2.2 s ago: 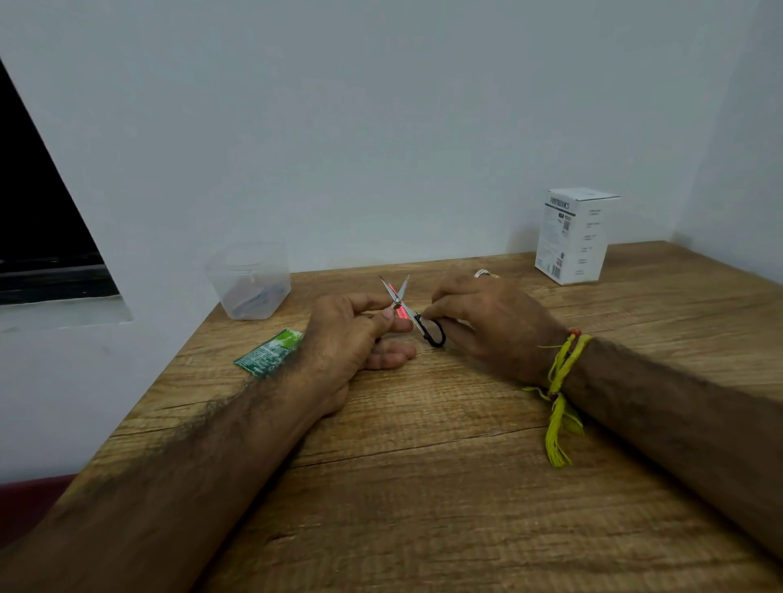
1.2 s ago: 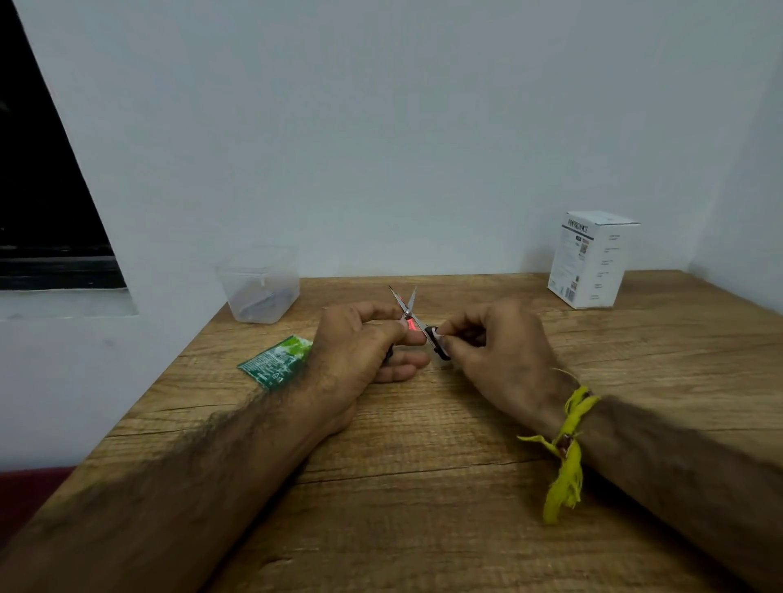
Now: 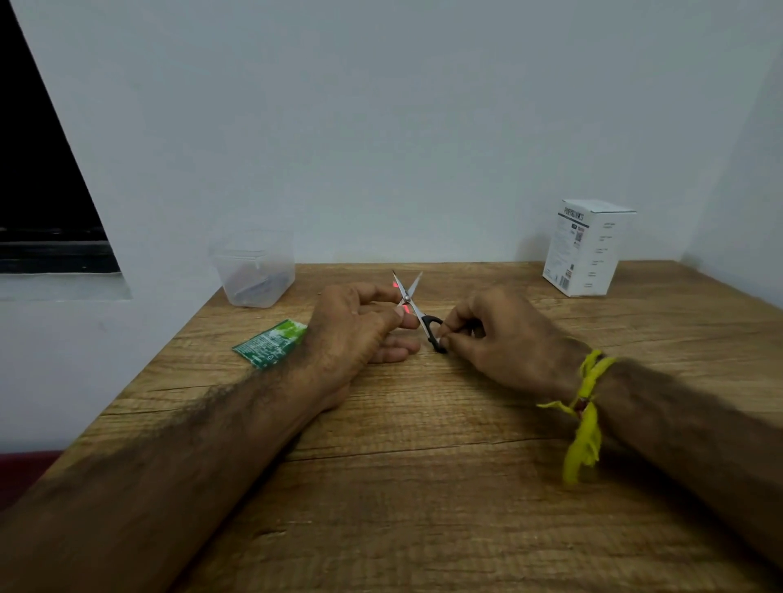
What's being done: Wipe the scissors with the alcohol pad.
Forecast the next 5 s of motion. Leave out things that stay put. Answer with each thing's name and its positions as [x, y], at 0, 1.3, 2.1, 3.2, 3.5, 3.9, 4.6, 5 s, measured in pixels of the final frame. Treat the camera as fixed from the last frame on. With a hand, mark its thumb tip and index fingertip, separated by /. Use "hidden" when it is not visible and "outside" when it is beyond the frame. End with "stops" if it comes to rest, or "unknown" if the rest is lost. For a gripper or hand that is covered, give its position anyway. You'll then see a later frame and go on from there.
small black-handled scissors: [412, 307] [413, 307] [418, 315] [415, 324] stops
small white alcohol pad: [438, 339] [435, 326] [435, 276] [412, 299] [415, 298] [431, 280] [431, 276] [416, 295]
left hand: [402, 315]/[403, 299] [408, 312]/[406, 299] [414, 305]/[414, 307] [419, 322]/[418, 317] stops
right hand: [438, 336]/[433, 344] [444, 321]/[454, 340] [445, 276]/[436, 274] [430, 301]/[422, 300] [437, 296]/[427, 293] [445, 284]/[436, 281] [444, 281]/[435, 276] [434, 295]/[426, 298]

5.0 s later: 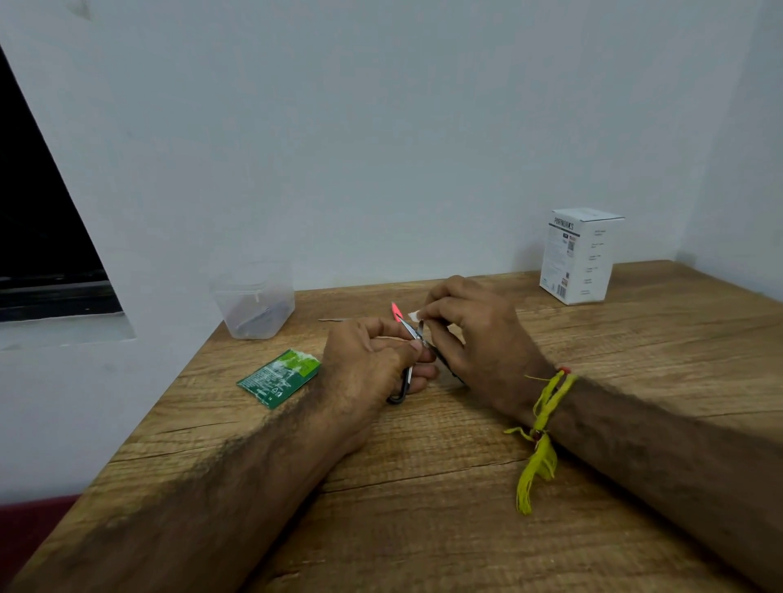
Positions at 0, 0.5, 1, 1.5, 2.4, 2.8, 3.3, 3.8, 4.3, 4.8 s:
small white alcohol pad: [415, 317] [414, 324] [410, 325] [407, 328] [402, 343] [401, 345] [401, 345] [401, 351] stops
left hand: [421, 345]/[420, 341] [419, 346]/[418, 341] [421, 343]/[413, 333] [407, 309]/[410, 329] [402, 322]/[398, 333] [402, 325]/[400, 335] [401, 325]/[395, 334] [399, 326]/[399, 330] stops
right hand: [433, 316]/[425, 320] [429, 325]/[424, 329] [427, 326]/[420, 330] [422, 330]/[412, 329] [417, 343]/[408, 339] [419, 346]/[408, 343] [419, 350]/[408, 344] [422, 354]/[409, 347] [424, 358]/[408, 349] [417, 361]/[408, 356]

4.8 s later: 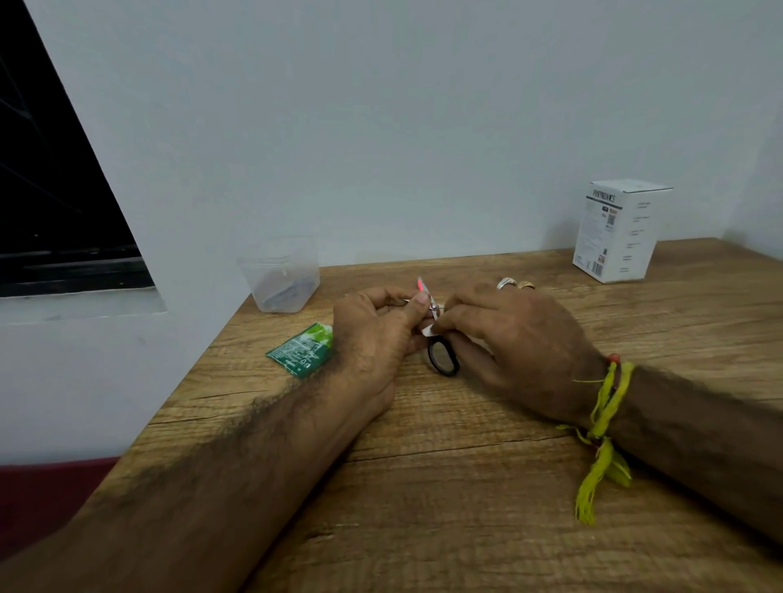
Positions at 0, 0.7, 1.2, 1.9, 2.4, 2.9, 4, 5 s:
small white alcohol pad: [428, 330] [427, 339] [427, 347] [421, 361] [425, 364] [437, 374] [437, 353] [436, 334]
left hand: [427, 298]/[427, 301] [428, 299]/[428, 300] [427, 299]/[427, 301] [426, 299]/[425, 299] [444, 314]/[428, 296] [438, 312]/[424, 292] stops
right hand: [448, 335]/[437, 331] [448, 339]/[436, 334] [441, 347]/[436, 346] [444, 366]/[426, 362] [441, 364]/[427, 362] [451, 371]/[438, 373] [458, 352]/[443, 353] [454, 336]/[443, 340]

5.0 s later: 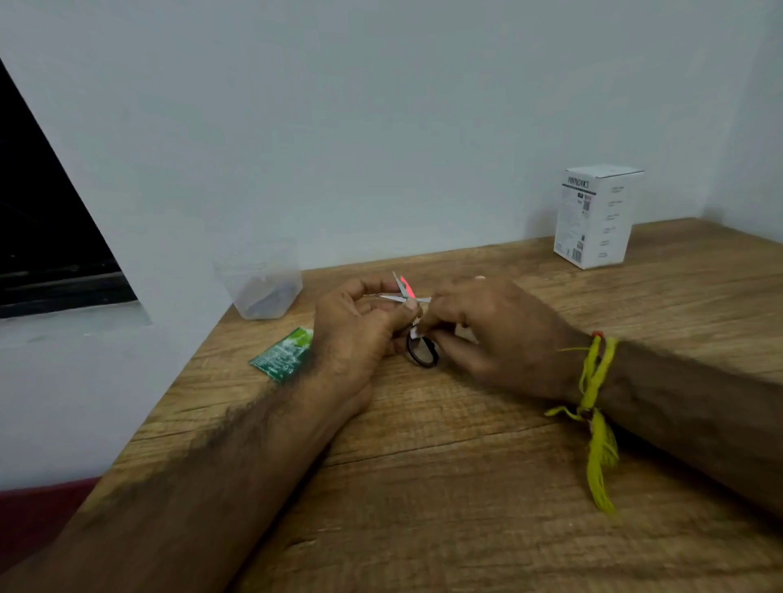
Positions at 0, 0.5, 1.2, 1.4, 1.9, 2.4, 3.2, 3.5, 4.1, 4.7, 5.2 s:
small white alcohol pad: [415, 331] [427, 341] [424, 333] [421, 343] [425, 349] [424, 346] [423, 343] [419, 345] [419, 354] [442, 281] [461, 262]
left hand: [417, 307]/[403, 289] [421, 305]/[399, 288] [415, 307]/[393, 287] [415, 306]/[395, 287] [420, 307]/[399, 289] [424, 315]/[405, 294] [415, 307]/[389, 289] [414, 308]/[391, 286] [414, 309]/[389, 288] [405, 298]/[392, 281] [394, 301]/[401, 306]
right hand: [432, 332]/[422, 336] [424, 338]/[424, 351] [428, 326]/[427, 335] [418, 342]/[419, 357] [424, 349]/[424, 359] [437, 342]/[426, 359] [420, 339]/[422, 356] [425, 340]/[437, 361] [419, 349]/[426, 364] [454, 283]/[447, 282] [470, 263]/[464, 260]

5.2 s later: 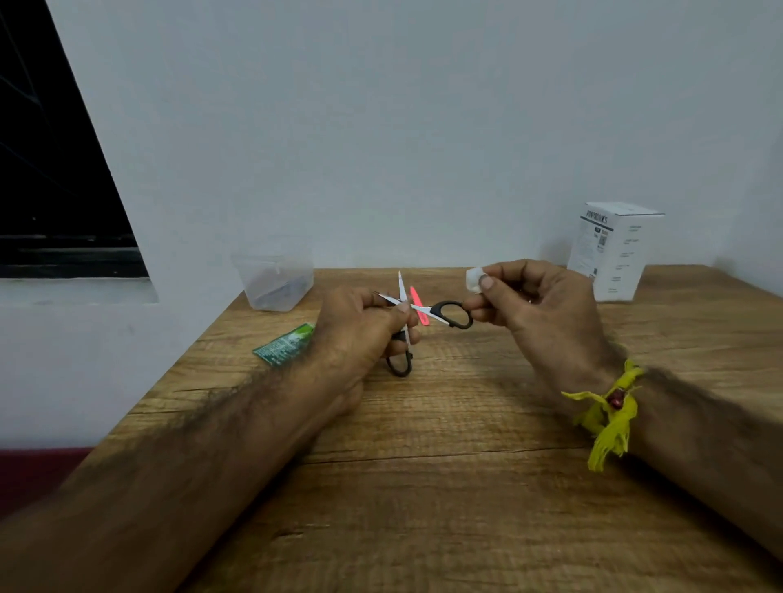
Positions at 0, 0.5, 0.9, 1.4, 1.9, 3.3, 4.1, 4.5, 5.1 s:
small black-handled scissors: [411, 313] [406, 301] [421, 322] [435, 333] [451, 332] [455, 332] [450, 329] stops
small white alcohol pad: [475, 279] [483, 270] [477, 268] [453, 283] [437, 287] [436, 292] [437, 299] [435, 308] [437, 307]
left hand: [404, 309]/[410, 315] [403, 288]/[414, 303] [422, 286]/[449, 300] [447, 340]/[458, 306] [459, 341]/[453, 327] [462, 356]/[449, 323] [461, 353]/[445, 318] [461, 353]/[441, 317] [459, 352]/[443, 303]
right hand: [484, 281]/[477, 277] [478, 279]/[478, 277] [477, 276]/[480, 271] [460, 290]/[458, 281] [456, 293]/[452, 287] [454, 293]/[447, 292] [453, 299]/[450, 298] [452, 306]/[451, 307] [454, 310]/[453, 308]

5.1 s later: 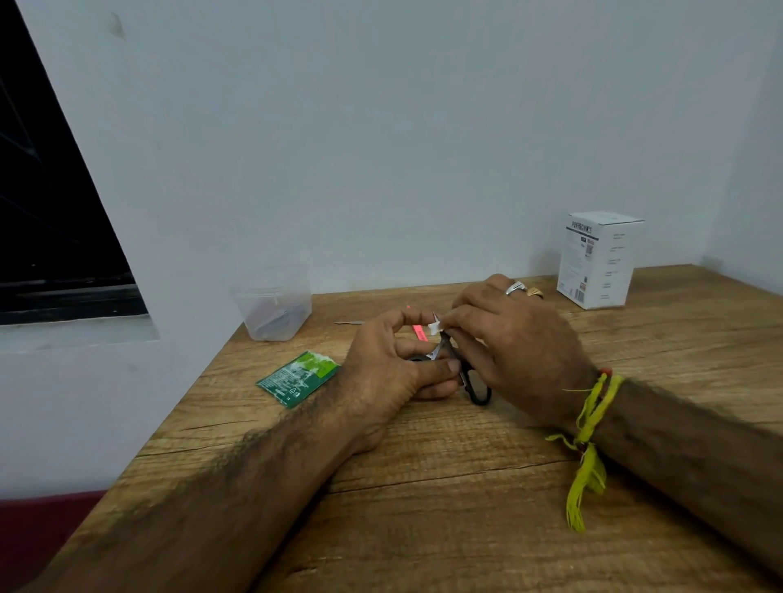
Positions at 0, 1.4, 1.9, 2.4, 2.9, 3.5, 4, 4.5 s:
small black-handled scissors: [445, 347] [436, 336] [432, 344] [427, 342] stops
small white alcohol pad: [434, 328] [430, 334] [433, 343] [427, 349] [425, 353] [429, 354] [431, 360] [432, 366]
left hand: [459, 371]/[439, 324] [430, 348]/[432, 315] [430, 328]/[430, 317] [423, 324]/[420, 316] [427, 326]/[416, 319] stops
right hand: [451, 330]/[450, 327] [446, 336]/[438, 335] [447, 340]/[438, 338] [447, 350]/[435, 349] [444, 350]/[427, 341] [447, 354]/[435, 348] [448, 359]/[444, 359] [450, 367]/[447, 366]

